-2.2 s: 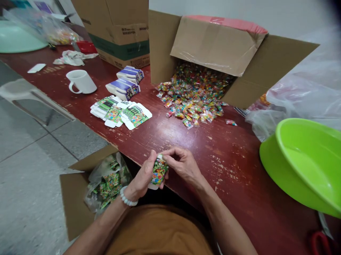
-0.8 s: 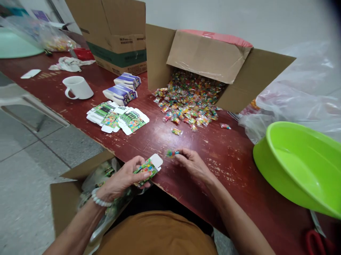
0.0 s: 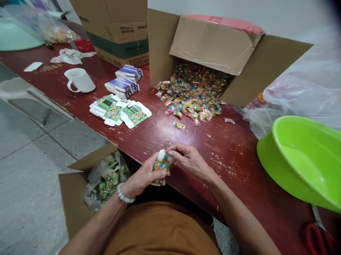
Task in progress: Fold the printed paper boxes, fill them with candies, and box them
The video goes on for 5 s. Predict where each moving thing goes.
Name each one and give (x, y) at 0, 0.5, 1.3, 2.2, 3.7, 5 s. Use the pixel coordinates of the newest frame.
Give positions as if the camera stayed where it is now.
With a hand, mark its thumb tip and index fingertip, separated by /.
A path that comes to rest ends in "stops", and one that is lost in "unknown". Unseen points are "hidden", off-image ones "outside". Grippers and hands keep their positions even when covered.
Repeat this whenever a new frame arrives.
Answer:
green printed paper box: (161, 166) (159, 171) (156, 172) hidden hidden hidden
green printed paper box: (135, 115) (135, 115) (135, 115) (135, 115) (147, 134) (159, 167)
left hand: (171, 172)/(171, 157) (163, 155)/(169, 161) (156, 148)/(172, 151) (87, 162)/(86, 156) (144, 138)/(135, 138) (167, 181)/(164, 183)
right hand: (168, 153)/(165, 156) (166, 158)/(165, 150) (161, 158)/(161, 163) (159, 164)/(160, 148) (165, 146)/(169, 137) (160, 166)/(162, 162)

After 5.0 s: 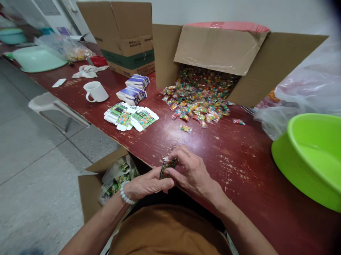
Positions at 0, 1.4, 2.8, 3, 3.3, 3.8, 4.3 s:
green printed paper box: (167, 169) (173, 180) (179, 170) (180, 179) (177, 193) (174, 206) (174, 185)
left hand: (175, 182)/(172, 184) (181, 187)/(180, 192) (181, 167)/(175, 152) (181, 169)/(177, 163) (182, 178)/(176, 166) (177, 179)/(187, 180) (182, 160)/(181, 154)
right hand: (169, 167)/(170, 163) (182, 169)/(185, 174) (186, 160)/(183, 154) (185, 162)/(185, 165) (182, 173)/(182, 166) (182, 186)/(180, 184) (180, 166)/(178, 168)

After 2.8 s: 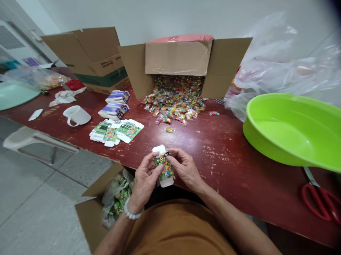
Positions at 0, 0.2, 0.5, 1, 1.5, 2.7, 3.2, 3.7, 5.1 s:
green printed paper box: (164, 168) (166, 175) (165, 187) (162, 198) (162, 181) (154, 166) (156, 169) (155, 171) hidden
left hand: (165, 165)/(159, 154) (165, 166)/(163, 162) (166, 173)/(161, 165) (159, 174)/(173, 175) (164, 159)/(166, 154) (160, 171)/(160, 163) (155, 157)/(163, 158) (152, 150)/(163, 154) (111, 176)/(109, 175)
right hand: (168, 158)/(166, 154) (168, 160)/(170, 162) (166, 170)/(167, 164) (164, 179)/(164, 179) (164, 164)/(164, 167) (161, 160)/(156, 158) (156, 155)/(159, 151) (155, 157)/(153, 160) (151, 165)/(152, 145)

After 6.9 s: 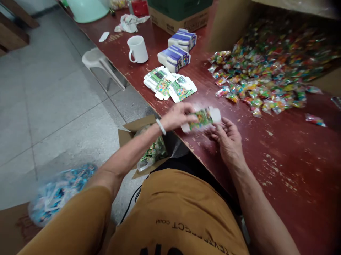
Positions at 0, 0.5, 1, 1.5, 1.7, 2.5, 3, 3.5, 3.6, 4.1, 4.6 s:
green printed paper box: (201, 118) (206, 161) (200, 152) (200, 138) (212, 141) (215, 148) (212, 144) (217, 138) (218, 140) (221, 141) (201, 128)
red and blue candy packet: (315, 120) (315, 120) (315, 120) (315, 120) (315, 120) (315, 120) (315, 120) (315, 120) (315, 120) (315, 120) (288, 125)
left hand: (196, 120)/(192, 117) (225, 184)/(219, 179) (217, 165)/(206, 163) (205, 138)/(200, 127) (213, 138)/(208, 132) (211, 127)/(219, 139) (212, 127)/(217, 131) (213, 120)/(218, 125) (215, 120)/(218, 125) (224, 123)/(218, 123) (202, 128)/(197, 118)
right hand: (216, 127)/(218, 121) (219, 155)/(222, 147) (210, 148)/(218, 144) (211, 137)/(214, 132) (216, 138)/(215, 132) (222, 137)/(218, 140) (218, 133)/(214, 137) (223, 126)/(222, 132) (223, 126)/(222, 132) (218, 126)/(218, 133) (306, 115)/(302, 113)

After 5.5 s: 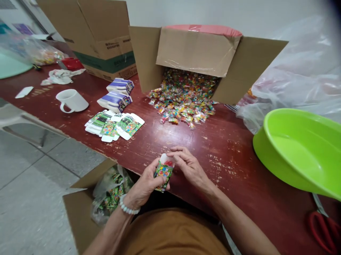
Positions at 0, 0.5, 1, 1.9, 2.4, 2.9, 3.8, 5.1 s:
green printed paper box: (164, 172) (163, 179) (162, 177) (98, 202) hidden hidden hidden hidden
green printed paper box: (130, 125) (130, 125) (130, 125) (130, 125) (130, 125) (130, 125) (155, 180) (164, 174)
left hand: (171, 178)/(171, 162) (168, 163)/(172, 166) (162, 155)/(167, 154) (93, 190)/(104, 187) (129, 140)/(126, 133) (132, 132)/(127, 130) (155, 187)/(166, 192) (162, 167)/(160, 161)
right hand: (174, 156)/(168, 157) (168, 170)/(166, 159) (163, 164)/(166, 166) (168, 174)/(170, 157) (168, 171)/(167, 165) (168, 170)/(165, 166) (158, 165)/(155, 153) (167, 159)/(166, 160)

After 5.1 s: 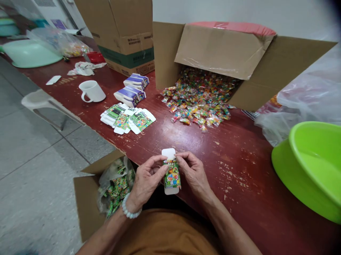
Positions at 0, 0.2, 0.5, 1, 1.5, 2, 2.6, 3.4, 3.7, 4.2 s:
green printed paper box: (171, 174) (169, 176) (165, 176) (165, 173) (162, 161) (150, 176) (168, 173) (169, 174) (166, 176) (163, 177)
orange and yellow candy packet: hidden hidden hidden hidden hidden (187, 132) (182, 148) hidden hidden hidden
left hand: (170, 166)/(168, 160) (169, 164)/(169, 165) (165, 159)/(169, 160) (164, 155)/(176, 158) (168, 150)/(166, 148) (151, 172)/(150, 167) (175, 179)/(174, 165) (174, 158)/(180, 159) (167, 152)/(178, 157) (168, 157)/(175, 155)
right hand: (177, 158)/(175, 159) (174, 160)/(176, 157) (174, 162)/(172, 163) (170, 158)/(171, 160) (179, 131)/(177, 128) (187, 127)/(183, 129) (185, 140)/(188, 146) (175, 163)/(173, 157) (173, 163)/(171, 167) (166, 173)/(165, 168)

